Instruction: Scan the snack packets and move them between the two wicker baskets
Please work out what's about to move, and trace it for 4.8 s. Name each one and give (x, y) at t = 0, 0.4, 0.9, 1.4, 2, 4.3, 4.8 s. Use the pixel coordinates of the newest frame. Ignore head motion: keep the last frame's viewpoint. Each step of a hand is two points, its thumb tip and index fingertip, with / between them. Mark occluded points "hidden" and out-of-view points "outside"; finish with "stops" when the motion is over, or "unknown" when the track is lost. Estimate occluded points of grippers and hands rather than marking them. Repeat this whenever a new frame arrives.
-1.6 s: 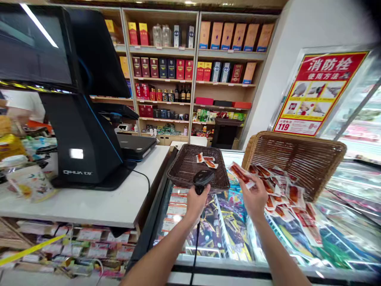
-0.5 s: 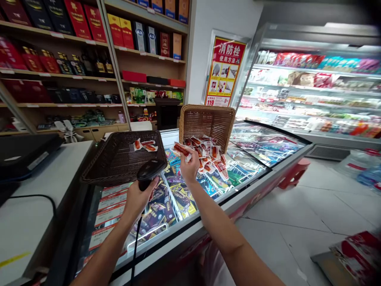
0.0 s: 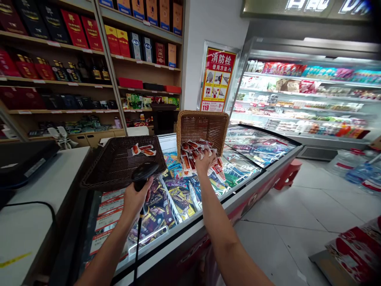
black barcode scanner: (144, 173) (135, 174) (131, 176) (141, 175) (155, 177) hidden (153, 176)
red and white snack packet: (149, 152) (149, 152) (144, 156) (175, 154) (184, 160) hidden hidden
red and white snack packet: (136, 149) (136, 149) (136, 149) (136, 149) (136, 149) (145, 146) (180, 157)
left hand: (155, 178)/(148, 190) (145, 176)/(142, 188) (140, 177)/(140, 188) (152, 178)/(147, 190) (164, 183)/(155, 195) unknown
right hand: (202, 154)/(204, 150) (157, 151)/(155, 149) (146, 158)/(142, 153) (174, 158)/(175, 153) (185, 164)/(187, 161) (150, 143)/(151, 142) (191, 153)/(189, 157)

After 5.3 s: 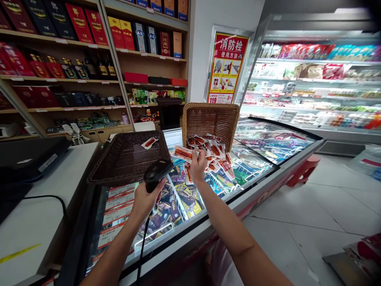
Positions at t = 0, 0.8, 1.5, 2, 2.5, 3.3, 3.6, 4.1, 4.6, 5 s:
black barcode scanner: (157, 172) (155, 171) (123, 173) (122, 175) (135, 170) (167, 177) stops
red and white snack packet: (183, 153) (208, 145) hidden hidden hidden hidden hidden hidden hidden hidden
red and white snack packet: (149, 143) (149, 143) (147, 145) (162, 145) (179, 144) (196, 158) (195, 159) (195, 159) (195, 159) (191, 159)
left hand: (167, 180)/(159, 196) (165, 178)/(158, 191) (133, 172)/(134, 184) (131, 176)/(135, 182) (146, 172)/(144, 185) (176, 184)/(165, 199) (175, 185)/(166, 200) (175, 185)/(166, 201) (174, 184)/(165, 197) (172, 184)/(164, 192)
right hand: (195, 149)/(194, 153) (213, 149)/(212, 148) (151, 146)/(151, 144) (142, 139)/(144, 143) (179, 149)/(182, 142) (197, 164)/(203, 155) (197, 165)/(202, 156) (197, 165)/(200, 156) (197, 165)/(199, 155) (194, 166)/(194, 159)

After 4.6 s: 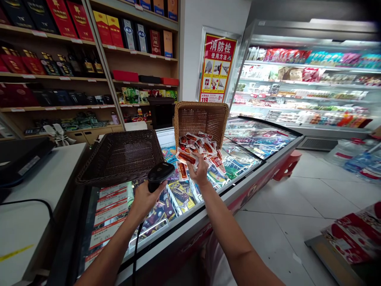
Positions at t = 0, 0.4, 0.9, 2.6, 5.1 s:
black barcode scanner: (160, 174) (158, 174) (155, 173) (146, 170) (144, 166)
dark brown wicker basket: (121, 157) (121, 157) (121, 157) (121, 157) (122, 114)
red and white snack packet: (186, 157) (182, 156) (179, 158) (174, 163) hidden
left hand: (166, 181)/(157, 194) (164, 181)/(157, 190) (163, 180)/(154, 194) (158, 176)/(153, 183) (152, 176)/(148, 186)
right hand: (188, 162)/(191, 153) (186, 163)/(185, 156) (185, 164)/(184, 159) (174, 167)/(176, 163) (156, 135)/(157, 135)

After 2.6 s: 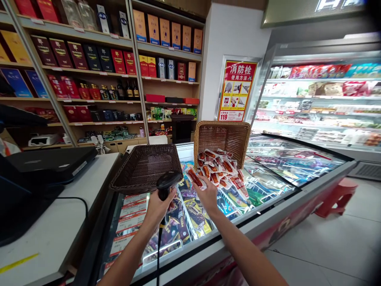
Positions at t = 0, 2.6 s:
dark brown wicker basket: (148, 167) (151, 130)
right hand: (194, 182)/(196, 178) (180, 149)/(180, 149)

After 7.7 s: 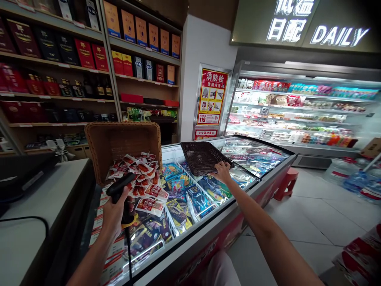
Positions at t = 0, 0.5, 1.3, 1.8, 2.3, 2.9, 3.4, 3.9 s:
black barcode scanner: (120, 188) (114, 185) (105, 181) (126, 172) (124, 179) (135, 182) (117, 180) (107, 183)
red and white snack packet: (158, 193) (158, 193) (156, 193) (168, 166) (170, 165) (160, 166) (193, 154) (201, 164)
right hand: (210, 171)/(213, 170) (177, 170)/(177, 170) (155, 204)/(152, 189) (167, 168)/(168, 162) (170, 163)/(170, 164) (164, 164)/(166, 166) (193, 154)/(192, 154) (148, 216)/(151, 200)

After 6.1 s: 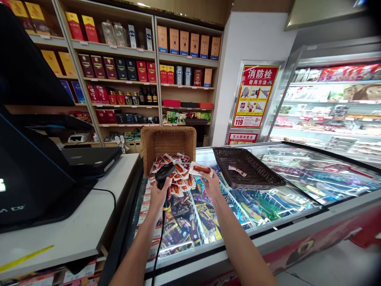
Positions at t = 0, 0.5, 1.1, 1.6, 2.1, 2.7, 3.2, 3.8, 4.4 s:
black barcode scanner: (164, 173) (172, 176) (177, 178) (178, 178) (152, 172) (148, 173) (162, 174) (176, 176) (170, 172)
red and white snack packet: (201, 170) (201, 172) (203, 172) (202, 171) (230, 164) (234, 173) stops
red and white snack packet: hidden hidden hidden hidden hidden (183, 168) (196, 168) (201, 169) (221, 163)
left hand: (170, 177)/(167, 184) (178, 180)/(173, 186) (184, 185)/(176, 193) (185, 186)/(176, 194) (159, 172)/(156, 181) (155, 173)/(153, 181) (167, 175)/(164, 184) (181, 183)/(174, 190) (174, 177)/(170, 185)
right hand: (201, 173)/(207, 169) (201, 170)/(203, 171) (202, 169)/(204, 169) (201, 169)/(202, 169) (227, 164)/(228, 162) (181, 170)/(184, 171) (204, 169)/(205, 173) (210, 171)/(211, 175) (228, 168)/(227, 172)

